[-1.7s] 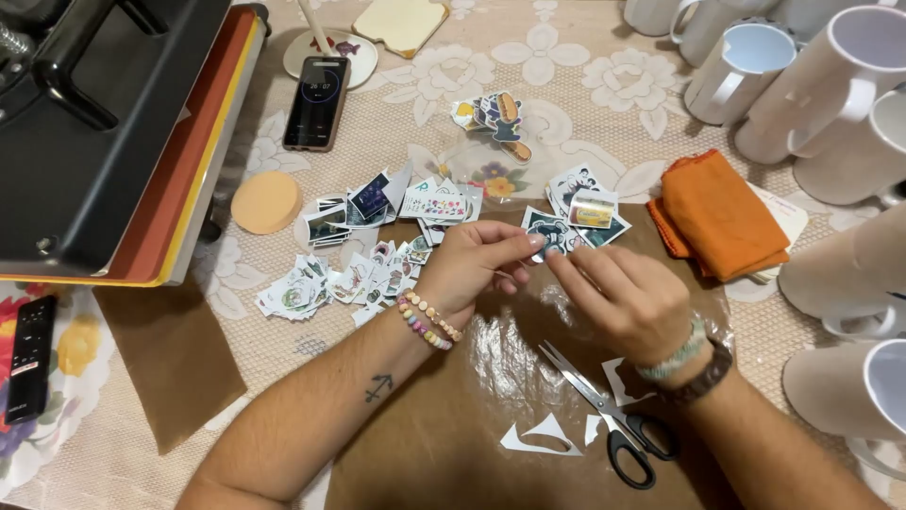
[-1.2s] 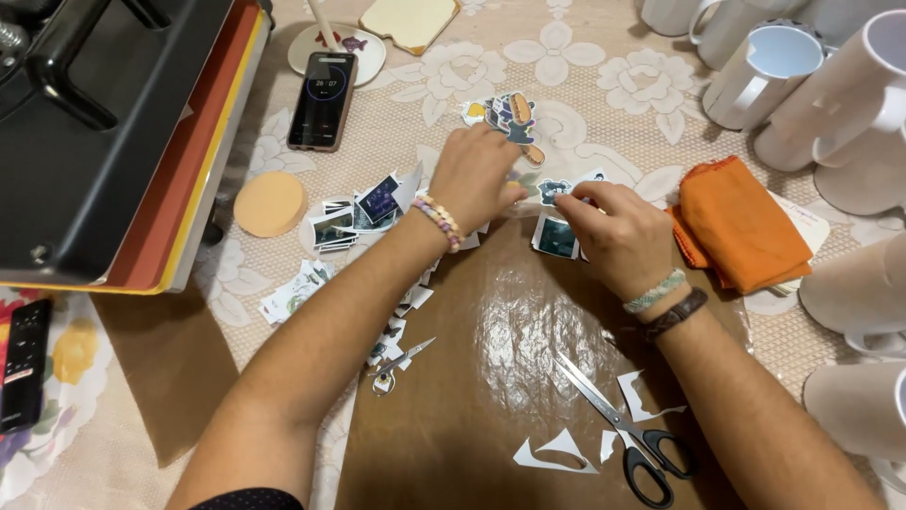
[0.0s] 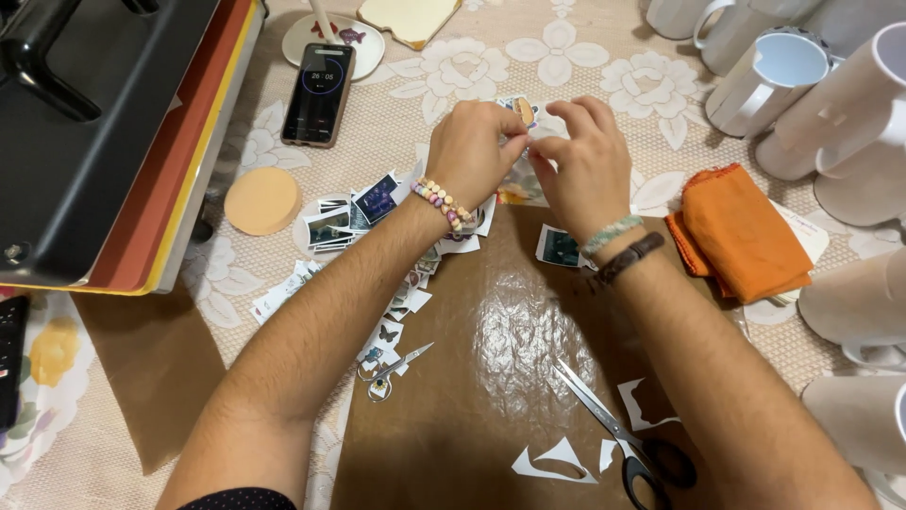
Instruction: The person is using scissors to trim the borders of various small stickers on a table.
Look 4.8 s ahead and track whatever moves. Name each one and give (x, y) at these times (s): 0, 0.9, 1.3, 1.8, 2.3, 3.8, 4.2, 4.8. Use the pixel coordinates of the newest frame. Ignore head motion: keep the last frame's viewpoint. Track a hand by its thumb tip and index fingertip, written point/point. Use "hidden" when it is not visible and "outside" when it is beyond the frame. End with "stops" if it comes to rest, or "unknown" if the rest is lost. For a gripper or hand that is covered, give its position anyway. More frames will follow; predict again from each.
black-handled scissors: (626, 436) (626, 436) (632, 440) (623, 443) (638, 451) (677, 412) (693, 415) (676, 509)
teal rectangular Twilight sticker: (559, 248) (559, 248) (559, 248) (556, 251) (553, 253) (600, 379) (621, 376) (646, 390)
curved white paper scrap: (552, 465) (576, 446) (565, 478) stops
angular white paper scrap: (636, 408) (641, 389) (640, 415) (640, 415) hidden hidden hidden hidden
left hand: (520, 139)/(523, 146) outside/(576, 442) (572, 308)/(582, 297) (573, 264)/(573, 233) (557, 245)/(544, 231) (612, 378)/(611, 374) (657, 405)/(651, 418) (671, 417)/(655, 429)
right hand: (532, 145)/(535, 151) (638, 401)/(639, 347) (647, 480)/(635, 434) (647, 489)/(641, 434) (663, 507)/(653, 442) (611, 413)/(645, 410) (617, 414)/(653, 408) (603, 500)/(633, 488)

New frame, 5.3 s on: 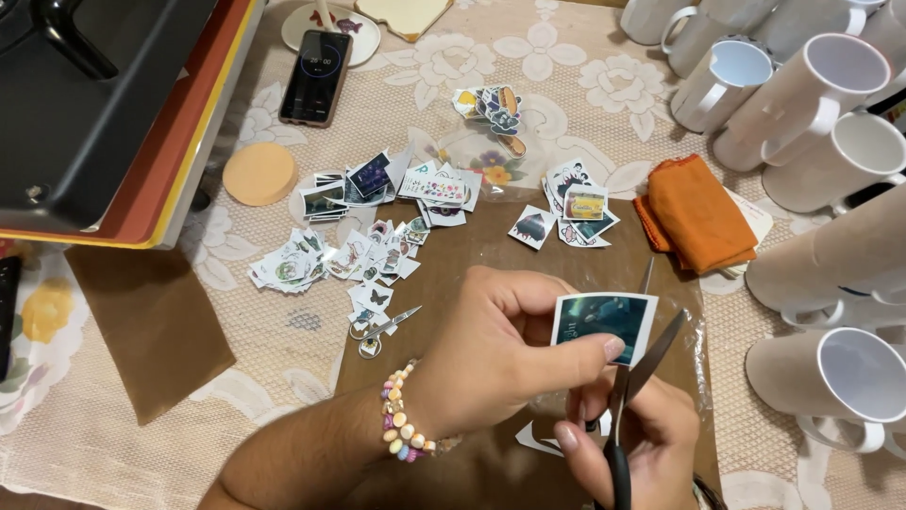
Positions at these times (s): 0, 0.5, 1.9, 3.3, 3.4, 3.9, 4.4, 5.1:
black-handled scissors: (620, 397) (621, 395) (618, 386) (616, 389) (615, 389) (621, 393) (735, 388) (598, 387)
teal rectangular Twilight sticker: (604, 327) (602, 329) (597, 325) (597, 323) (596, 323) (599, 324) (630, 359) (585, 297)
left hand: (624, 354)/(582, 375) (621, 356)/(599, 373) (619, 352)/(600, 366) (616, 351)/(600, 356) (614, 350)/(597, 358) (616, 353)/(600, 361) (632, 368)/(632, 361) (593, 298)/(561, 317)
right hand: (557, 421)/(590, 428) (556, 421)/(590, 427) (561, 414)/(590, 430) (562, 411)/(590, 429) (562, 410)/(590, 428) (563, 410)/(591, 431) (637, 379)/(686, 404) (540, 414)/(576, 426)

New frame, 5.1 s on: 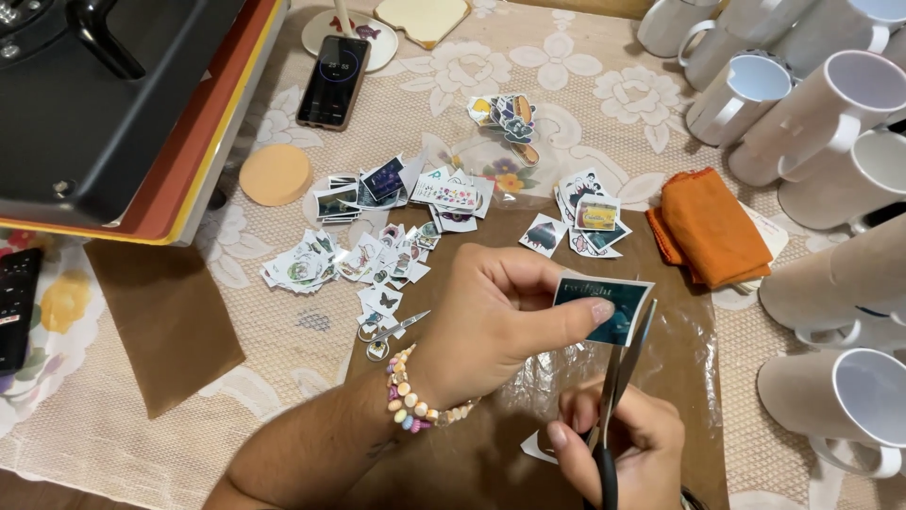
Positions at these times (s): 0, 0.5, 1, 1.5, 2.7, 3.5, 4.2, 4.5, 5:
left hand: (607, 310)/(574, 328) (611, 319)/(599, 319) (610, 320)/(601, 319) (605, 319)/(579, 330) (611, 322)/(584, 337) (606, 312)/(567, 337) (616, 325)/(597, 338) (618, 328)/(608, 331) (617, 327)/(608, 333)
right hand: (549, 424)/(585, 438) (555, 421)/(589, 438) (557, 420)/(587, 436) (557, 417)/(588, 439) (557, 407)/(584, 434) (546, 416)/(575, 424) (558, 420)/(582, 433) stops

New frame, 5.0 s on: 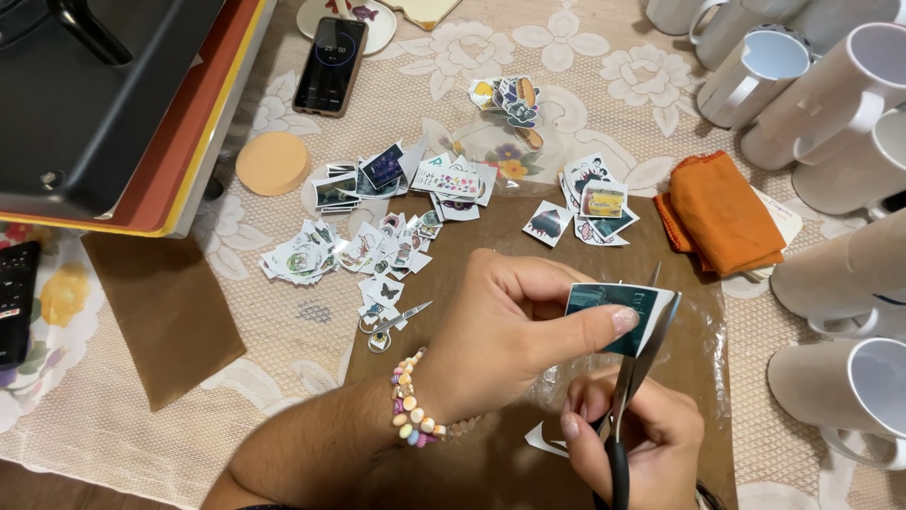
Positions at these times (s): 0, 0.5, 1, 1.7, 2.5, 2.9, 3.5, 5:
black-handled scissors: (623, 392) (622, 392) (622, 392) (622, 391) (622, 390) (623, 390) (646, 403) (630, 397)
left hand: (625, 319)/(615, 326) (626, 320)/(613, 330) (626, 320)/(613, 330) (626, 322)/(618, 325) (626, 322)/(620, 322) (626, 321)/(619, 325) (634, 339)/(628, 315) (625, 321)/(620, 301)

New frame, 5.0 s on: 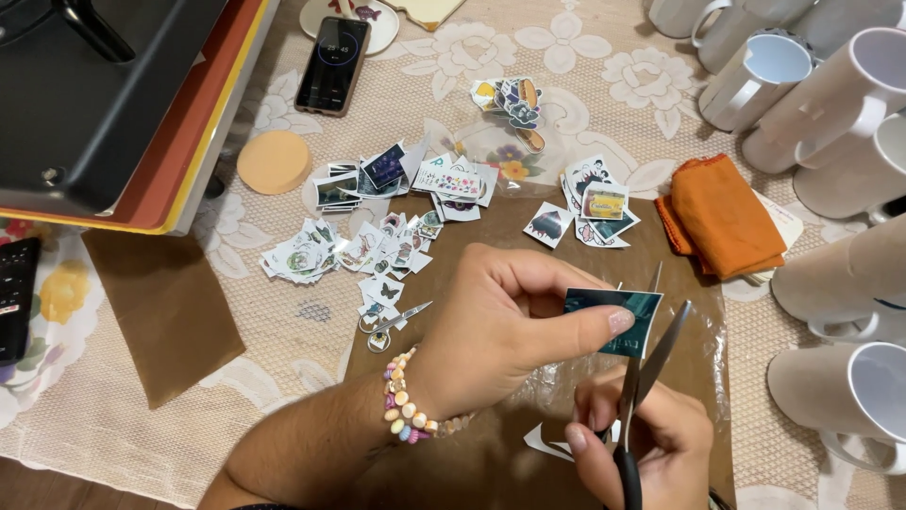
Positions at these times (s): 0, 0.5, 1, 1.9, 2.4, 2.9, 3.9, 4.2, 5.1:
black-handled scissors: (628, 399) (632, 398) (631, 398) (627, 397) (627, 396) (626, 397) (630, 397) (631, 398) (650, 395)
left hand: (624, 323)/(619, 302) (626, 328)/(624, 310) (625, 330)/(621, 316) (621, 326)/(616, 321) (621, 326)/(616, 318) (622, 326)/(615, 322) (633, 333)/(584, 350) (641, 340)/(606, 368) (638, 339)/(593, 365)
right hand: (566, 421)/(602, 436) (568, 423)/(604, 437) (568, 419)/(605, 437) (569, 418)/(601, 436) (569, 415)/(599, 435) (571, 414)/(598, 436) (572, 419)/(601, 422) (572, 416)/(601, 421) (606, 432)/(607, 422)

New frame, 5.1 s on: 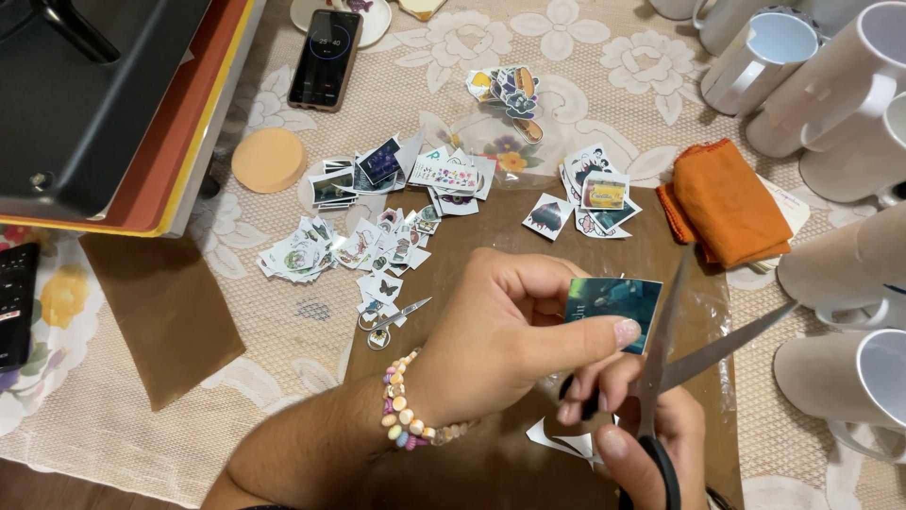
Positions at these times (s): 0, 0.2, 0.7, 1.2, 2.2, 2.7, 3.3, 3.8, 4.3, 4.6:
black-handled scissors: (650, 390) (647, 382) (626, 407) (634, 408) (634, 406) (634, 403) stops
teal rectangular Twilight sticker: (613, 312) (608, 309) (614, 314) (623, 325) (626, 330) (624, 329) stops
left hand: (635, 335)/(590, 362) (636, 331)/(589, 369) (636, 335)/(604, 354) (645, 348)/(625, 366) (643, 352)/(625, 369) (642, 356)/(624, 369) (641, 355)/(619, 368) (638, 356)/(619, 361) stops
right hand: (605, 429)/(607, 418) (635, 420)/(604, 408) (552, 429)/(584, 424) (571, 422)/(594, 424) (566, 419)/(602, 433) (571, 415)/(599, 432) (573, 412)/(599, 436) stops

